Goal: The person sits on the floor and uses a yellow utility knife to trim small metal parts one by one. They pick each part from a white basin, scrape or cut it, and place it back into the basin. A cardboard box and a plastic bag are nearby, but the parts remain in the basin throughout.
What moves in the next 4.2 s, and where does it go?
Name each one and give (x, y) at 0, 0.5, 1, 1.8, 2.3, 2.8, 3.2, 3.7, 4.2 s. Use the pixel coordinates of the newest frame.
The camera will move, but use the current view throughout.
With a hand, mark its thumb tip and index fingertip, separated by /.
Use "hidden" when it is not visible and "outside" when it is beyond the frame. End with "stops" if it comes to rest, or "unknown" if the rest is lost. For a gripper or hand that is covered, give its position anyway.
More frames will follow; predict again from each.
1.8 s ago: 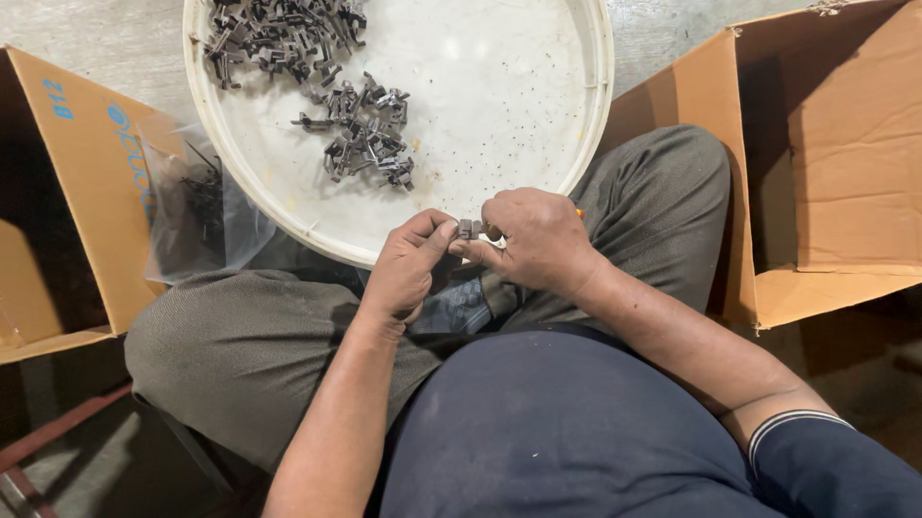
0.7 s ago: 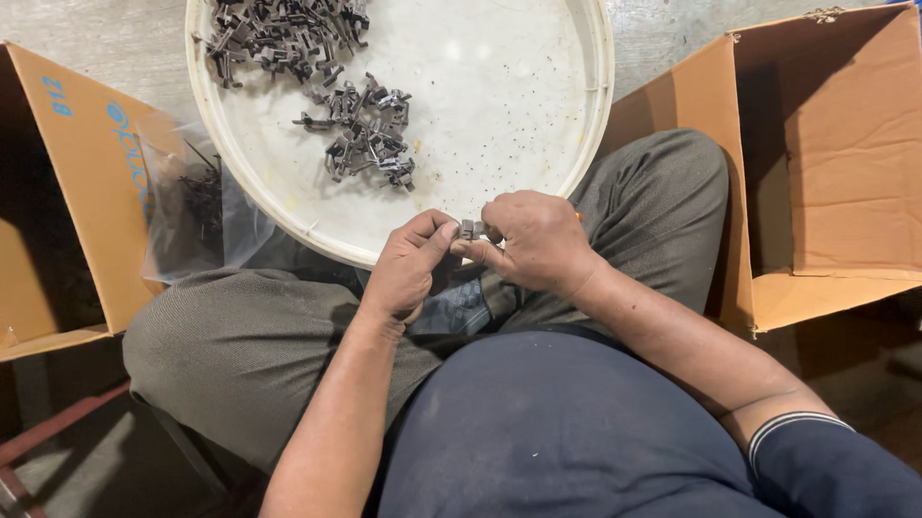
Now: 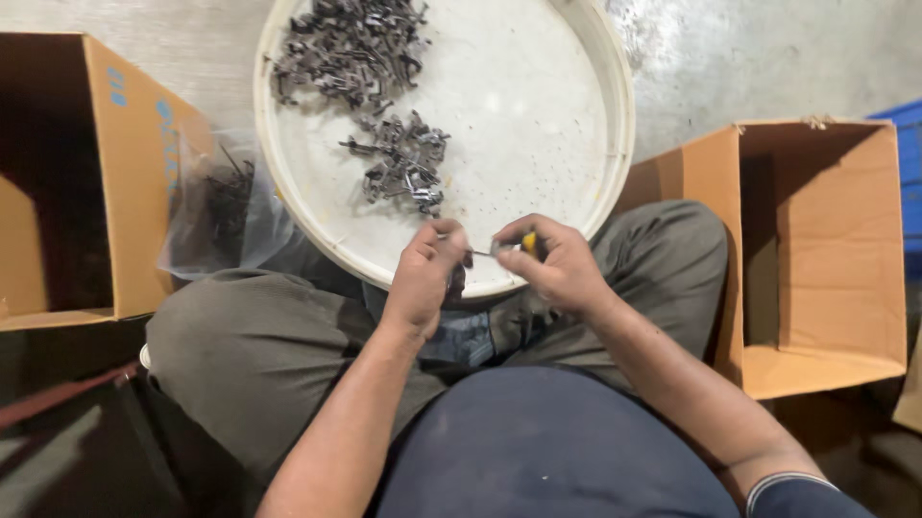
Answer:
yellow utility knife: (530, 243) (471, 209) (502, 208) (507, 253) (535, 240) (539, 235) (533, 236) (523, 256) (518, 266)
small dark metal clip: (490, 252) (450, 193) (481, 184) (500, 174) stops
small dark metal clip: hidden hidden hidden (478, 239) (493, 231) (486, 231) (481, 240) (495, 257) (497, 264)
handful of dark metal clips: (457, 273) (387, 238) (417, 248) (456, 266) (469, 275) (460, 266) (457, 268) (467, 258) (467, 262)
left hand: (453, 229)/(458, 233) (372, 198)/(366, 196) (421, 218)/(417, 202) (461, 231)/(467, 226) (484, 240)/(488, 241) (467, 223)/(475, 225) (473, 232)/(476, 225) (481, 271)/(489, 254) (482, 279)/(492, 267)
right hand: (499, 252)/(500, 238) (454, 201)/(450, 184) (488, 214)/(485, 200) (480, 265)/(473, 221) (510, 233)/(497, 213) (511, 250)/(508, 238) (502, 263)/(506, 226) (495, 274)/(524, 263) (495, 284)/(529, 273)

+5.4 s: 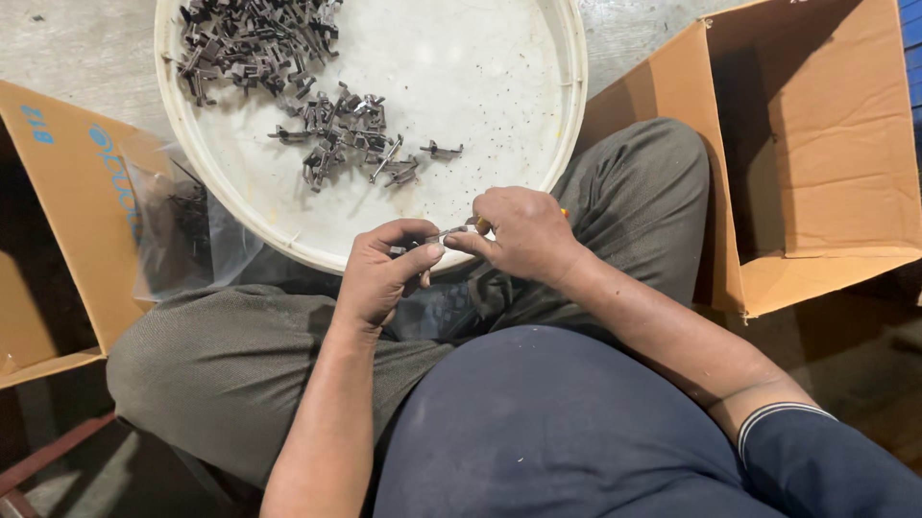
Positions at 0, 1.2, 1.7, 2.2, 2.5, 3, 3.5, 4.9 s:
yellow utility knife: (511, 222) (507, 225) (504, 226) (510, 219) (482, 212) (486, 192) (504, 221) (509, 236)
handful of dark metal clips: (411, 256) (406, 258) (414, 276) (413, 273) (417, 269) (429, 249) (419, 261) (426, 274)
left hand: (439, 252)/(438, 238) (439, 251)/(439, 237) (432, 244)/(433, 236) (428, 239)/(433, 233) (419, 230)/(429, 234) (437, 213)/(441, 218) (428, 224)/(427, 235) (441, 231)/(436, 243)
right hand: (449, 240)/(491, 230) (448, 243)/(489, 233) (447, 241)/(488, 230) (443, 240)/(489, 235) (455, 236)/(473, 217) (463, 211)/(472, 210) (449, 250)/(478, 232) (456, 254)/(481, 242)

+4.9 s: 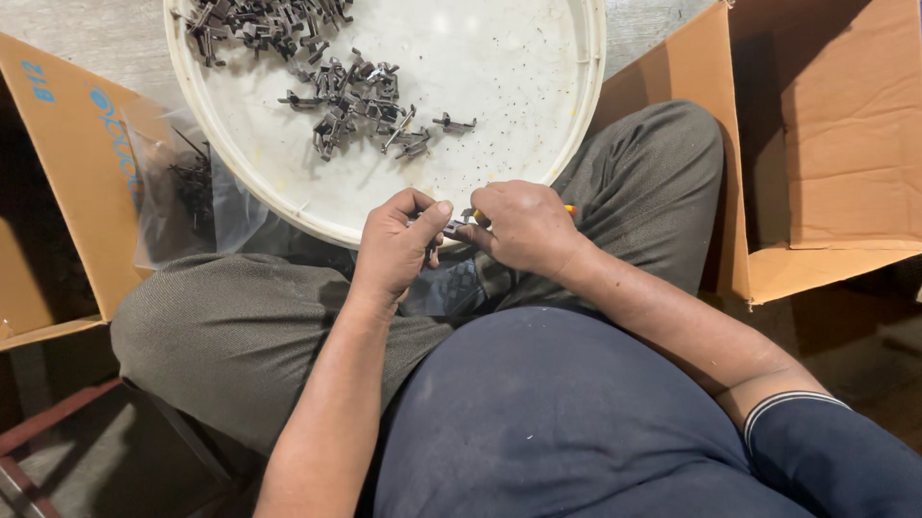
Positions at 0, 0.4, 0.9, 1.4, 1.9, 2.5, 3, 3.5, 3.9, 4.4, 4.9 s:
yellow utility knife: (519, 213) (487, 199) (493, 214) (472, 207) (466, 220) (465, 226) stops
small dark metal clip: (455, 229) (452, 204) (455, 204) (439, 224) (442, 230) stops
left hand: (448, 206)/(443, 218) (429, 193)/(433, 202) (468, 219)/(455, 215) (428, 194)/(434, 205) (431, 197)/(436, 209) (435, 198)/(439, 210) stops
right hand: (462, 230)/(489, 219) (458, 215)/(462, 208) (471, 196)/(465, 203) (451, 246)/(457, 209) (440, 259)/(476, 227) (440, 261)/(477, 230) stops

